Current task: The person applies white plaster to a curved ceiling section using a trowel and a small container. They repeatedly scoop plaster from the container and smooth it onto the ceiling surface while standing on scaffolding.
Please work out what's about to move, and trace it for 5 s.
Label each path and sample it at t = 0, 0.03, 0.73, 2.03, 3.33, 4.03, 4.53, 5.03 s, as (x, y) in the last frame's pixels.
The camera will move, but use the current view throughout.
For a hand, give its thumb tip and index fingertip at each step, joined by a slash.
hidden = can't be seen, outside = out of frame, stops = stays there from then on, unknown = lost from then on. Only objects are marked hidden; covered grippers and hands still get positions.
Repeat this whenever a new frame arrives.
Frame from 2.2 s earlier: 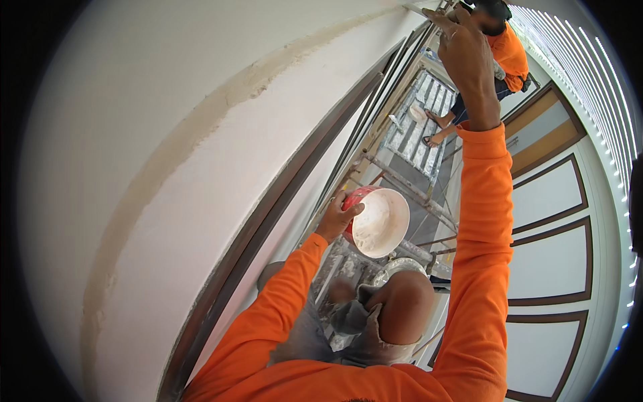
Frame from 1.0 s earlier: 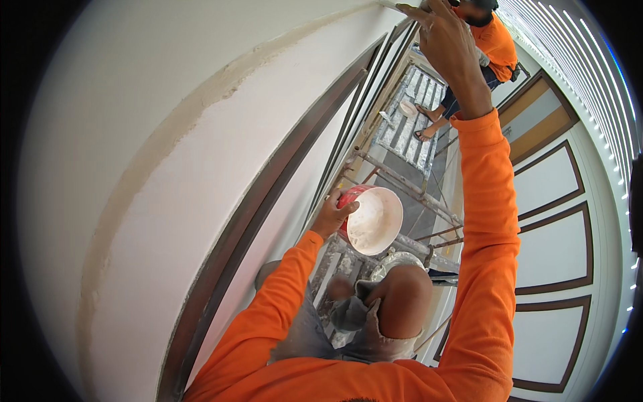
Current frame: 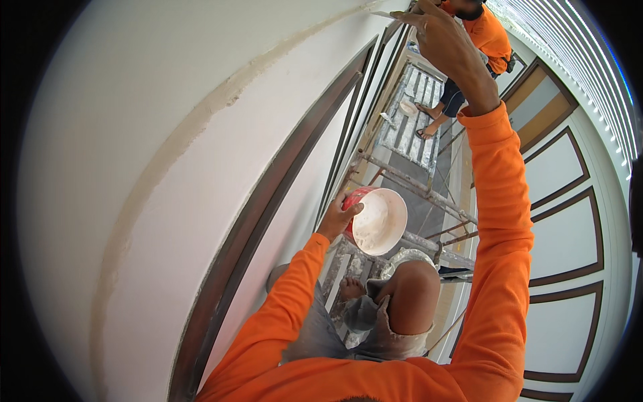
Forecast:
red and white plaster container: (376, 221) (376, 221) (377, 220) (376, 220) (363, 195) (364, 192) (363, 188) (363, 196)
metal putty knife: (395, 15) (395, 13) hidden (373, 14) (429, 198) (437, 198) (397, 211) (389, 214)
left hand: (363, 205)/(356, 194) (362, 204)/(356, 194) (361, 205)/(356, 196) (363, 204)/(359, 196) (327, 184)/(345, 178) (337, 189)/(334, 173) (338, 189)/(330, 169) (344, 194)/(334, 173)
right hand: (425, 27)/(404, 15) (425, 27)/(402, 14) (414, 21)/(415, 21) (393, 18)/(396, 20) (433, 197)/(431, 187) (433, 208)/(436, 188) (400, 227)/(401, 207) (394, 228)/(400, 217)

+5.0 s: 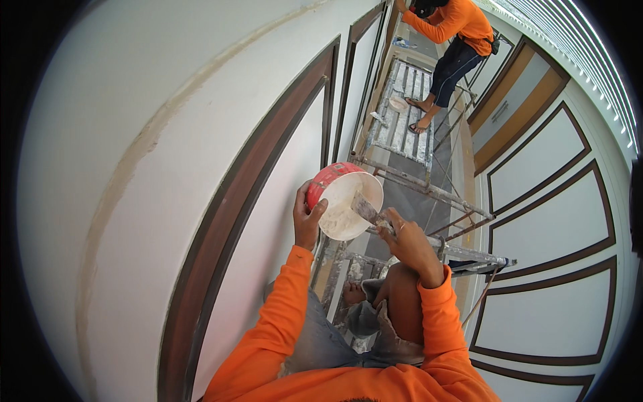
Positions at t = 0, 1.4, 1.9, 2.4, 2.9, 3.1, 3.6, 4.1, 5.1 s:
red and white plaster container: (346, 201) (349, 192) (348, 192) (345, 193) (344, 199) (343, 200) (339, 205) (347, 195) (370, 205)
metal putty knife: (374, 216) (372, 211) (356, 223) (369, 209) (390, 174) (398, 135) (366, 13) (352, 5) (337, 9)
left hand: (325, 200)/(315, 181) (320, 196)/(315, 174) (322, 196)/(315, 175) (316, 193)/(316, 180) (314, 194)/(317, 182) (313, 195)/(316, 185) (312, 198)/(312, 189) (319, 186)/(317, 180) (332, 193)/(330, 184)
right hand: (380, 230)/(385, 218) (380, 224)/(379, 210) (367, 231)/(366, 221) (379, 220)/(377, 221) (393, 188)/(387, 177) (397, 146)/(391, 134) (382, 26)/(375, 12) (372, 16)/(360, 2) (353, 22)/(339, 6)

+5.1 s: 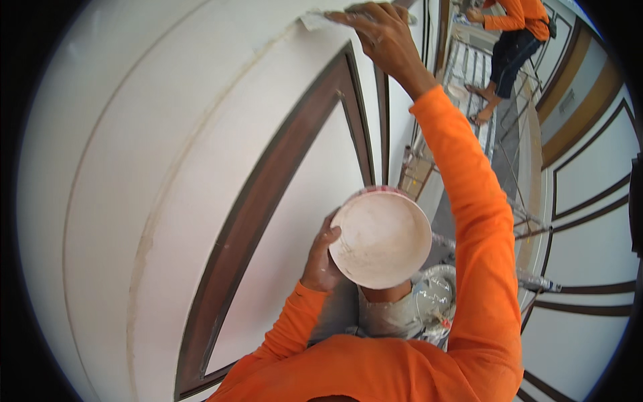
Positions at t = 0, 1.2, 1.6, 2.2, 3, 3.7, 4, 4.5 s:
red and white plaster container: (380, 237) (350, 252) stops
metal putty knife: (331, 19) (329, 5) hidden hidden (313, 20) (323, 20) hidden hidden
left hand: (336, 229)/(347, 209) (311, 238)/(329, 211) (309, 239)/(328, 210) (308, 239)/(329, 210) (307, 239)/(330, 211) stops
right hand: (356, 28)/(329, 17) outside outside outside/(370, 3) (348, 32)/(326, 11) (360, 15)/(348, 8) (350, 7)/(337, 4) outside

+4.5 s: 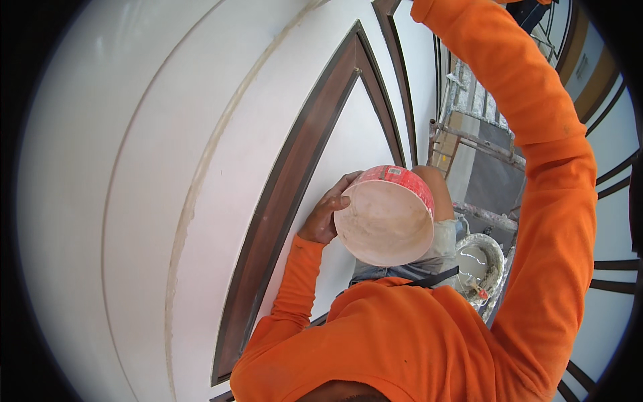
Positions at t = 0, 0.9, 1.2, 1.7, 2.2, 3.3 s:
metal putty knife: hidden (323, 11) (323, 14) (318, 10) hidden outside
right hand: outside (357, 15)/(333, 1) (358, 18)/(335, 5) outside outside/(350, 0) outside

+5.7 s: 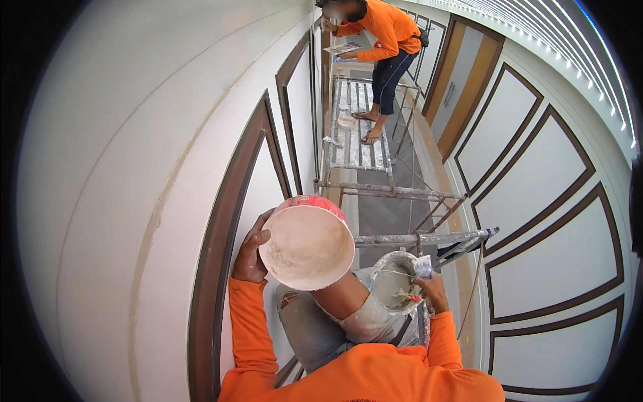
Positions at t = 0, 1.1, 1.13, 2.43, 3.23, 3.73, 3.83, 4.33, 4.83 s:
red and white plaster container: (306, 243) (271, 217) (270, 216) (285, 230) (294, 239) (287, 248) (286, 250) (270, 252) (250, 277)
metal putty knife: (424, 273) outside outside (497, 298) (361, 166) (335, 181) (330, 184) (316, 193) (335, 180)
plaster-crusted bucket: (398, 283) outside outside hidden outside outside outside hidden hidden
left hand: (266, 232)/(279, 207) (236, 221)/(239, 198) (235, 215)/(241, 196) (239, 221)/(247, 211) (274, 229)/(266, 212) (265, 239)/(259, 225) (263, 240)/(258, 225) (225, 249)/(228, 248) (196, 264)/(207, 259)
right hand: (414, 280)/(419, 279) outside outside (499, 292)/(498, 282) (351, 166)/(342, 166) (326, 178)/(320, 181) (323, 180)/(318, 182) (309, 192)/(305, 195) (326, 178)/(325, 179)

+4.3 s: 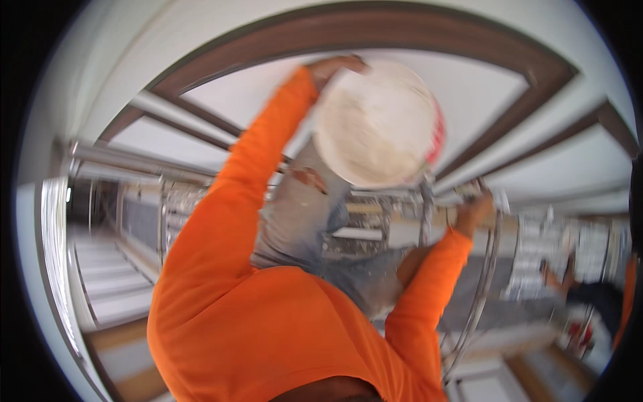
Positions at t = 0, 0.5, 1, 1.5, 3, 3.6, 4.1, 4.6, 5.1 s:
red and white plaster container: (379, 124) (348, 105) (349, 87) (485, 129) hidden (514, 171) (523, 175) (544, 174) (541, 159)
metal putty knife: (482, 195) (497, 220) (493, 222) (502, 222) hidden hidden hidden hidden hidden
left hand: (361, 65)/(370, 72) (332, 39)/(352, 53) (346, 41)/(370, 50) (468, 72)/(472, 78) unknown
right hand: (483, 185)/(480, 180) (499, 208)/(499, 207) (498, 214)/(501, 217) (504, 217)/(507, 217) unknown

